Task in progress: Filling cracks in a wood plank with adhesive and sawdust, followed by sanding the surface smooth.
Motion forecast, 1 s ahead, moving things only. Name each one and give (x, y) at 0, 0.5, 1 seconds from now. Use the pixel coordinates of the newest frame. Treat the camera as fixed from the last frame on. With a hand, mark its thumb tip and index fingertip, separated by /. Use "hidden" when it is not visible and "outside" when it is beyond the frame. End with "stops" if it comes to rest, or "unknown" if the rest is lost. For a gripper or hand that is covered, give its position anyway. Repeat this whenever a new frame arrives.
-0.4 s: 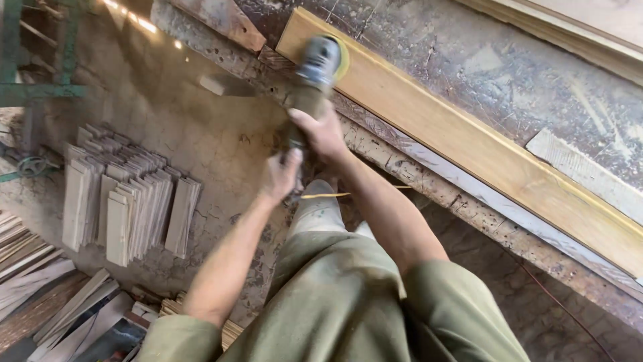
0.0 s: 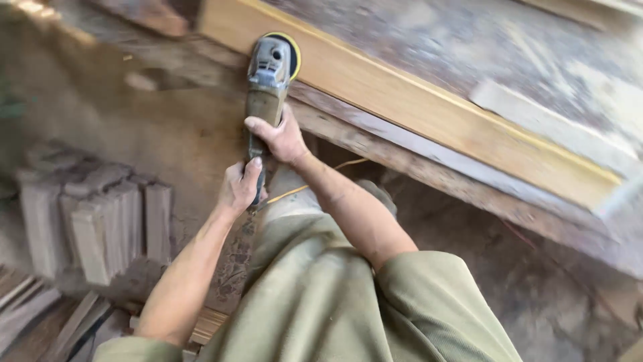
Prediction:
angle grinder with yellow sanding disc: (266, 97) (498, 197) (494, 226)
left hand: (261, 161)/(259, 181) (469, 240)/(436, 231) (459, 269)/(437, 256)
right hand: (242, 122)/(259, 108) (473, 201)/(468, 190) (471, 237)/(470, 225)

